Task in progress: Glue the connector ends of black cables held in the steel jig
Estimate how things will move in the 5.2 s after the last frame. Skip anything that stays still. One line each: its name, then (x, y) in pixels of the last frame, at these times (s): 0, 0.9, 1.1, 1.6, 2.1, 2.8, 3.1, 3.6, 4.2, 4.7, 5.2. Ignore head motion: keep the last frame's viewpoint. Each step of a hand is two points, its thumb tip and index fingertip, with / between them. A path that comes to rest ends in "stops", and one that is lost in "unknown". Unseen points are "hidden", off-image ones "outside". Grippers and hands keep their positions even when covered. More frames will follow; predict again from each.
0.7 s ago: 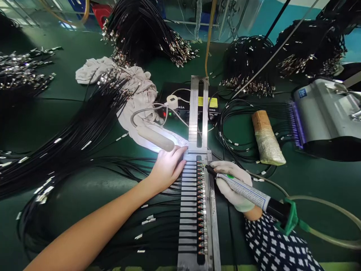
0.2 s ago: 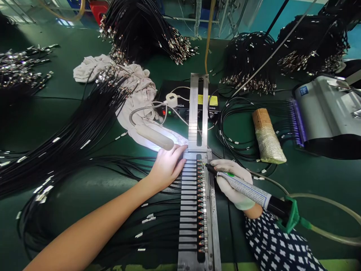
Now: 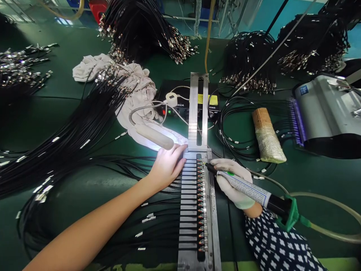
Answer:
glue syringe with black tip and green adapter: (254, 193) (259, 200) (254, 197) (255, 196) (255, 195) (257, 203) (257, 200) (258, 202) (257, 200) (266, 212) (259, 210)
right hand: (218, 174)/(215, 170) (219, 178)/(218, 173) (217, 178)/(215, 174) (217, 178)/(215, 174) (218, 176)/(216, 173) (218, 182)/(215, 179) (218, 180)/(215, 178) (219, 182)/(216, 180) (218, 180)/(215, 177) (222, 188)/(220, 183) (217, 188)/(216, 184)

